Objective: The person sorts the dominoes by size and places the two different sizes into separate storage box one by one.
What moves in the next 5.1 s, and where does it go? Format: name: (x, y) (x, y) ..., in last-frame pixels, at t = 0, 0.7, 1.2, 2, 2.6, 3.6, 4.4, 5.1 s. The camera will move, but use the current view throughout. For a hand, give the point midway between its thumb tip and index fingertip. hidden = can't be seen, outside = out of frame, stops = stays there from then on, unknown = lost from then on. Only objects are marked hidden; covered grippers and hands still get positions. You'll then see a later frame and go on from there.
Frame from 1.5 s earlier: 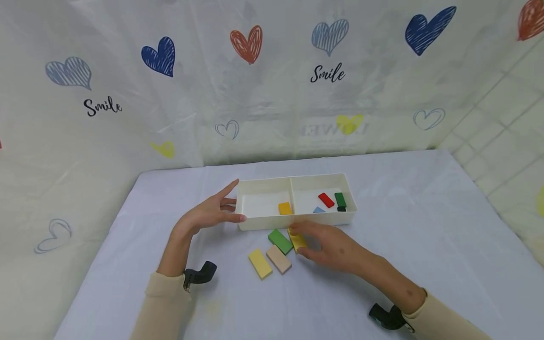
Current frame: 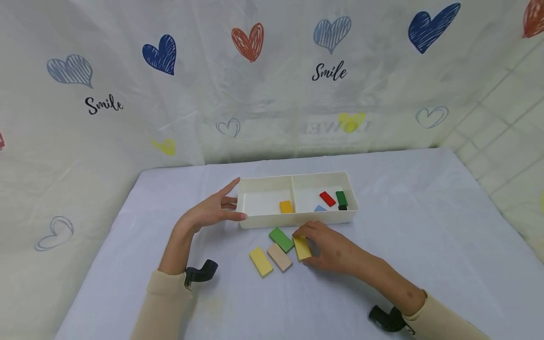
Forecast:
yellow domino: (302, 247) (300, 244) (298, 238) (294, 228) (287, 219) (290, 205) (288, 199) (286, 199)
right hand: (306, 253) (304, 249) (301, 242) (297, 234) (290, 225) (293, 210) (291, 203) (289, 202)

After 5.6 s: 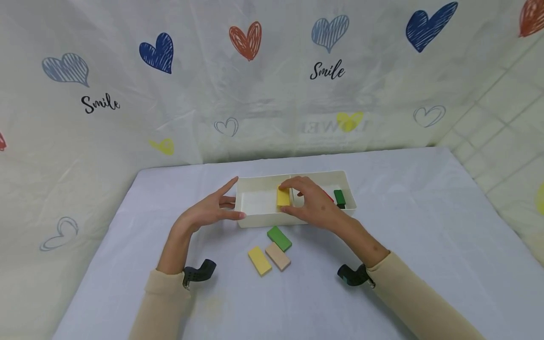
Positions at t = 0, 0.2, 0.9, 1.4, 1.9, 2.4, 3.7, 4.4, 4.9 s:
right hand: (287, 200) (289, 199) (289, 207) (285, 220) (285, 239) (285, 255) (283, 263) (283, 266) (279, 261)

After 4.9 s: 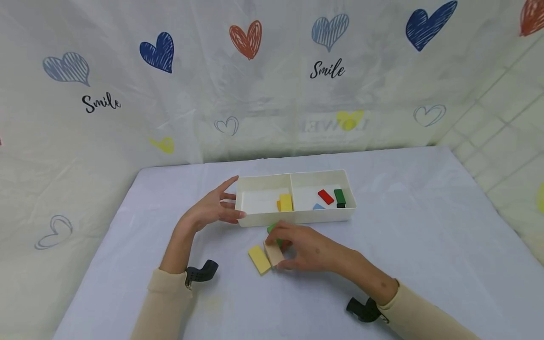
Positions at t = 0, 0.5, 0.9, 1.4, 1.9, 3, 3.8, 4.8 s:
natural wood domino: (275, 253) (273, 248) (273, 243) (272, 234) (274, 219) (285, 198) stops
right hand: (279, 260) (278, 255) (278, 251) (276, 243) (279, 227) (290, 205) (290, 200) (293, 199)

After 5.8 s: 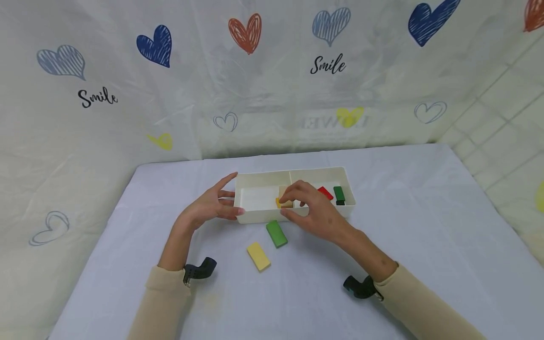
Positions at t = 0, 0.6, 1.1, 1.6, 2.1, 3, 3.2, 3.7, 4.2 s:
right hand: (288, 210) (284, 217) (284, 224) (282, 231) (281, 241) (283, 249) stops

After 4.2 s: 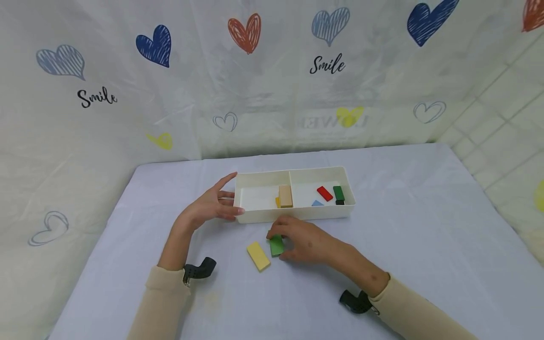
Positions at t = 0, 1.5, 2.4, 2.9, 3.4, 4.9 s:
large light green domino: (276, 245) (272, 235) (272, 219) (272, 210) (272, 206) (271, 194)
right hand: (281, 252) (277, 241) (276, 227) (277, 218) (278, 214) (275, 198)

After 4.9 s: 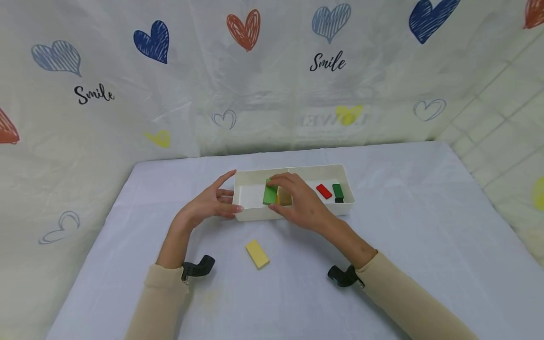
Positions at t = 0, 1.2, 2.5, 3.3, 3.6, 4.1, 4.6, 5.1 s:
right hand: (275, 197) (273, 189) (273, 186) (275, 198) (274, 206) (272, 216) (270, 227) (267, 237)

